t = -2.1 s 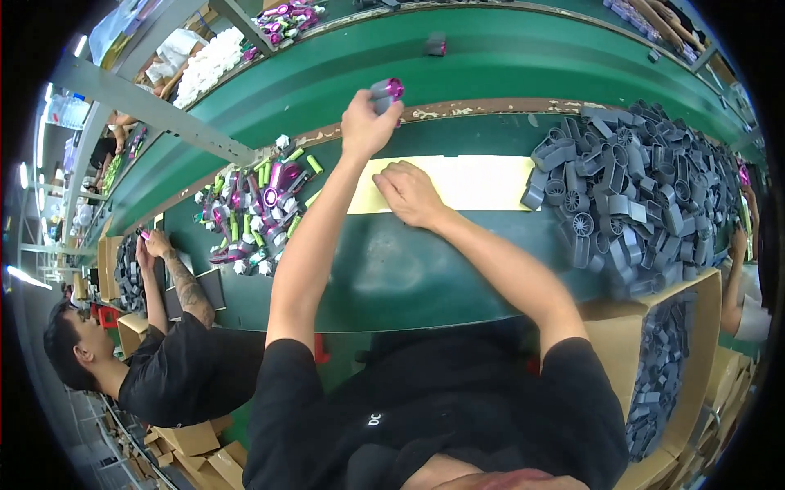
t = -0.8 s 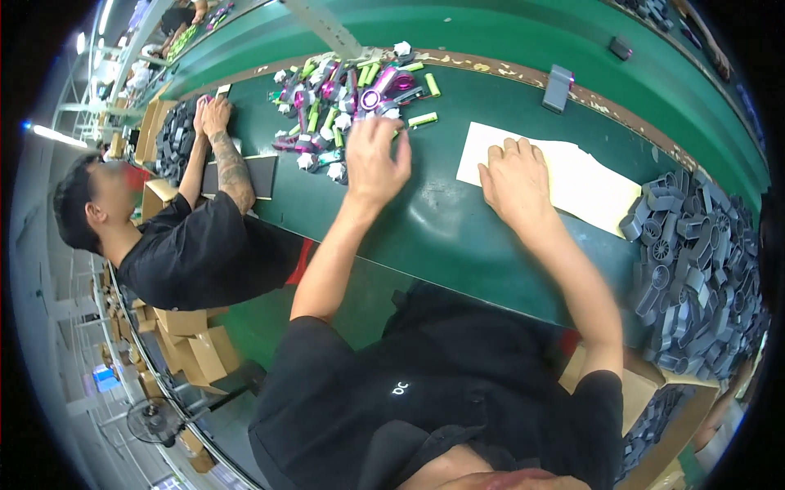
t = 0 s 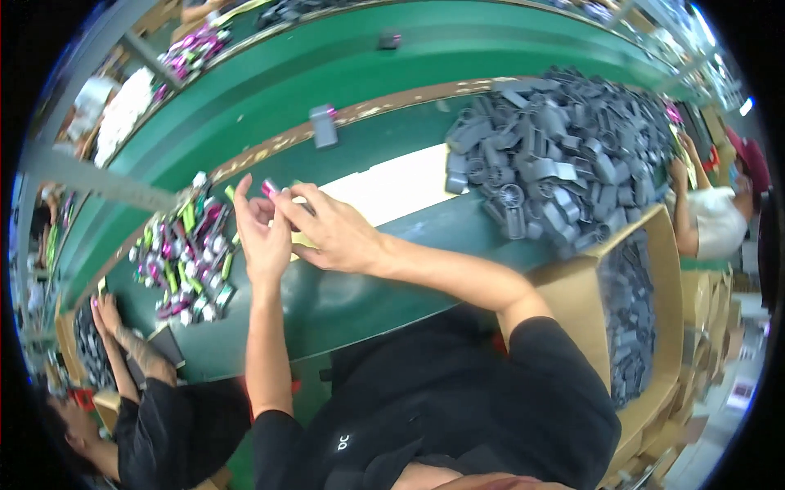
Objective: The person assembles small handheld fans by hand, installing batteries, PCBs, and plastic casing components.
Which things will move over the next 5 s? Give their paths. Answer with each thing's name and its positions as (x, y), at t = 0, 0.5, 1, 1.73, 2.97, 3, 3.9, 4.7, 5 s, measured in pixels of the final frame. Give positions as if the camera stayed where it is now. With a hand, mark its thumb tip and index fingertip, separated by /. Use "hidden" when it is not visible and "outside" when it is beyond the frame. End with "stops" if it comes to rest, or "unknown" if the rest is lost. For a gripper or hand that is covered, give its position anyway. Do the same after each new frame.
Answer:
magenta fan cover with wired battery: (272, 191) (315, 187) (319, 194) (354, 184) (382, 68) (380, 68) (398, 105) (367, 116) (347, 122)
gray fan casing with grille: hidden hidden (467, 140) (248, 110) (300, 95) (295, 96) stops
left hand: (280, 195)/(255, 177) (425, 161)/(405, 148) (463, 155)/(453, 146) (271, 109)/(259, 93) (297, 122)/(313, 89) (292, 121)/(310, 87) (304, 111)/(297, 95) (310, 114)/(292, 86) (302, 113)/(286, 85)
right hand: (296, 241)/(279, 190) (325, 212)/(322, 181) (327, 211)/(327, 183) (371, 196)/(348, 174) (382, 94)/(370, 60) (384, 92)/(372, 58) (365, 129)/(349, 93) (328, 122)/(337, 108) (316, 130)/(310, 101)

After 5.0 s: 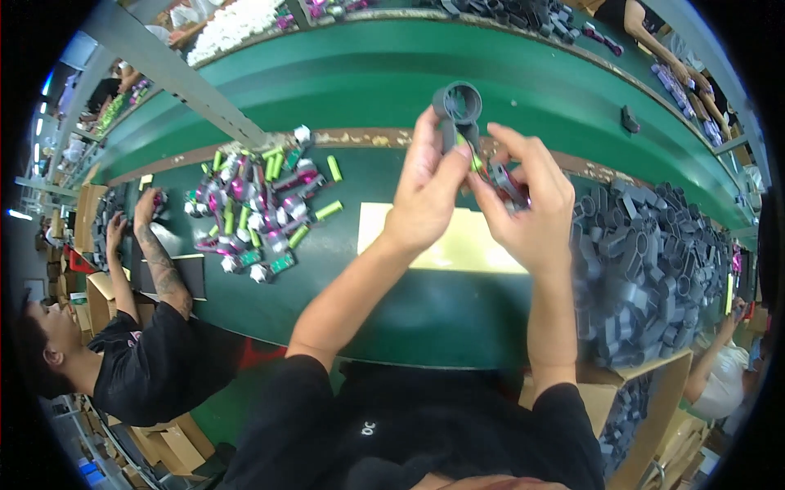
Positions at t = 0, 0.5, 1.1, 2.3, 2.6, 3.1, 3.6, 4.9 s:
magenta fan cover with wired battery: (507, 184) (483, 218) (466, 226) (480, 232) (495, 218) (497, 216) (486, 229) (378, 275)
gray fan casing with grille: (457, 120) (462, 145) (467, 137) (480, 149) (486, 153) (491, 154) (490, 157) (385, 202)
left hand: (465, 147)/(456, 104) (472, 172)/(447, 107) (498, 187)/(472, 95) (495, 200)/(486, 117) (495, 196)/(469, 111) (485, 194)/(473, 106) (478, 185)/(479, 113) (372, 231)/(377, 169)
right hand: (476, 177)/(487, 146) (492, 182)/(493, 173) (507, 177)/(503, 168) (504, 179)/(501, 184) (504, 177)/(503, 182) (512, 177)/(513, 181) (500, 186)/(506, 181) (477, 231)/(462, 190)

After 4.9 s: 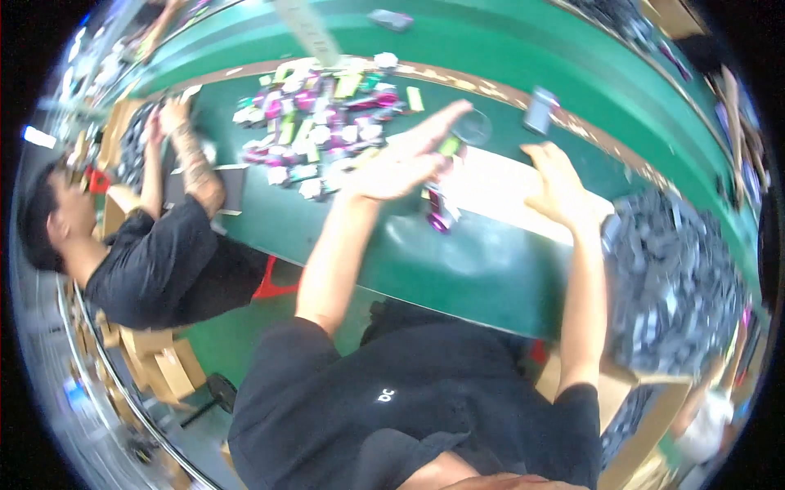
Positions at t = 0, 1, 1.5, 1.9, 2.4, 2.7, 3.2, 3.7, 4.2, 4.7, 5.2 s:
yellow backing paper: (503, 190) (532, 223) (508, 254) (493, 319) (493, 367) (514, 359) (505, 335) (488, 366) (485, 362) hidden hidden
magenta fan cover with wired battery: (439, 208) (412, 187) (427, 201) (428, 195) (432, 200) (431, 199) (424, 188) (438, 195) (486, 206) (524, 225) (518, 207)
gray fan casing with grille: (461, 135) (427, 128) (432, 148) (437, 142) (447, 149) (441, 146) (437, 135) (456, 143) (521, 159) (574, 189) (569, 174)
left hand: (444, 160)/(458, 102) (417, 156)/(434, 102) (428, 171)/(439, 121) (434, 165)/(443, 115) (441, 173)/(454, 120) (438, 171)/(449, 119) (429, 164)/(438, 120) (449, 169)/(465, 128) (507, 185)/(535, 139) (554, 209)/(587, 176) (548, 193)/(578, 170)
right hand: (533, 191)/(527, 147) (560, 238)/(554, 225) (511, 252)/(523, 234) (508, 311)/(515, 314) (482, 370)/(494, 382) (516, 358)/(518, 347) (516, 335)/(499, 348) (485, 374)/(498, 356) (491, 365)/(493, 380) (513, 399)/(529, 388) outside

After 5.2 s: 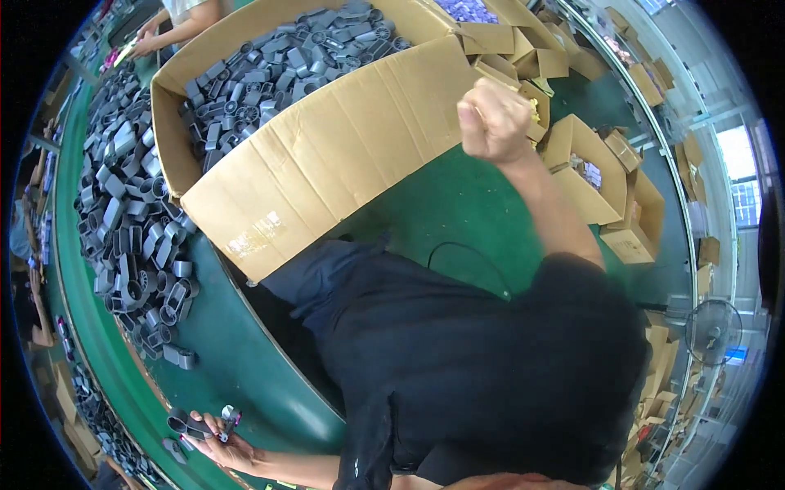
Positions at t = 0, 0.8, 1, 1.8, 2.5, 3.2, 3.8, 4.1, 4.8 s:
magenta fan cover with wired battery: (229, 423) (251, 406) (264, 416) (297, 449) (272, 454) (280, 452) (283, 447) (286, 458) outside
gray fan casing with grille: (188, 428) (210, 402) (225, 416) (259, 448) (252, 465) (254, 465) (256, 460) (263, 475) outside
left hand: (206, 432)/(180, 417) (228, 415)/(199, 405) (243, 420)/(210, 415) (277, 453)/(242, 445) (260, 463)/(242, 467) (268, 464)/(245, 462) (273, 456)/(245, 460) (274, 468)/(251, 473) outside
right hand: (454, 100)/(467, 109) outside (145, 212)/(123, 223) (279, 465)/(279, 475) (248, 444)/(254, 451) unknown

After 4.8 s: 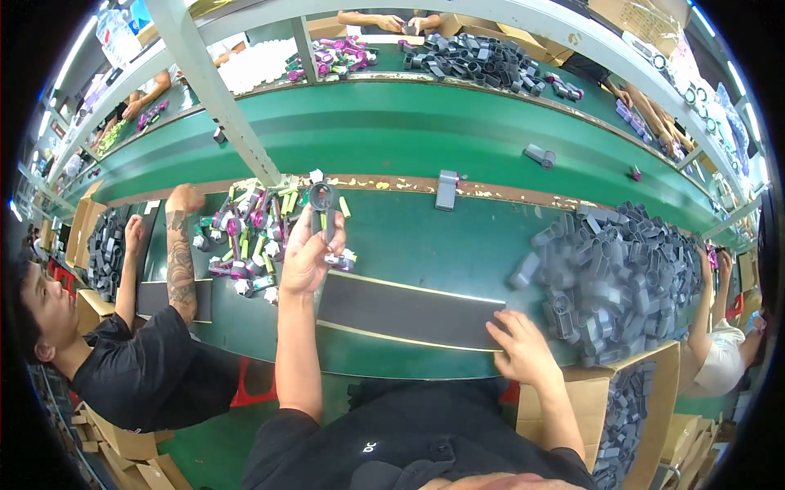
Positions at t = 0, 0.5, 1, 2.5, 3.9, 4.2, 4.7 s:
magenta fan cover with wired battery: (342, 260) (399, 269) (426, 285) (424, 282) (439, 286) stops
gray fan casing with grille: (323, 209) (404, 216) (443, 237) (425, 236) (444, 234) stops
black foam pad sheet: (411, 314) (421, 320) (421, 332) (413, 315) stops
left hand: (327, 233)/(326, 195) (399, 241)/(408, 192) (437, 258)/(447, 217) (423, 257)/(431, 226) (436, 258)/(428, 206) (435, 266)/(436, 218) (443, 266)/(436, 217)
right hand: (505, 352)/(497, 324) (488, 347)/(490, 303) (492, 333)/(507, 302) (502, 314)/(499, 299) (458, 261)/(466, 259) (458, 247)/(465, 244) (454, 252)/(461, 251)

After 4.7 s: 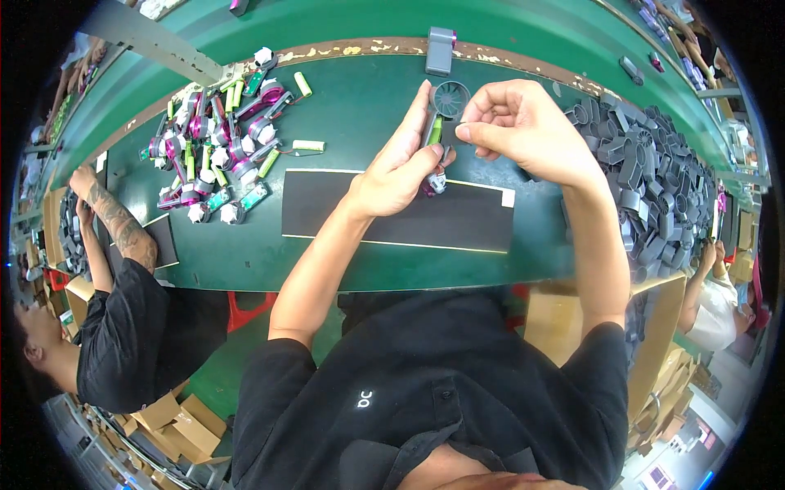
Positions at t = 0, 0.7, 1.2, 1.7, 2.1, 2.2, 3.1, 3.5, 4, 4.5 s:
magenta fan cover with wired battery: (434, 183) (443, 179) (435, 171) (430, 171) (429, 168) (429, 167) (422, 168) (435, 166) (434, 162) (439, 167)
gray fan casing with grille: (444, 115) (435, 112) (432, 108) (427, 110) (419, 107) (417, 107) (401, 107) (413, 113) (421, 112) (419, 115)
small black foam pad: (450, 132) (438, 136) (437, 129) (434, 127) (423, 123) (421, 123) (414, 128) (412, 129) (419, 127) hidden
left hand: (441, 150)/(429, 86) (429, 153)/(415, 87) (430, 146)/(417, 86) (429, 140)/(407, 87) (422, 132)/(400, 85) (419, 131)/(397, 83) (404, 127)/(386, 85) (414, 131)/(394, 89) (419, 134)/(399, 83) (418, 136)/(408, 83)
right hand: (458, 133)/(467, 132) (454, 136)/(458, 131) (445, 129)/(447, 128) (440, 125)/(440, 123) (430, 125)/(429, 123) (426, 124)/(425, 122) (413, 118)/(417, 114) (417, 114)/(442, 101) (424, 128)/(416, 103) (419, 120)/(415, 106)

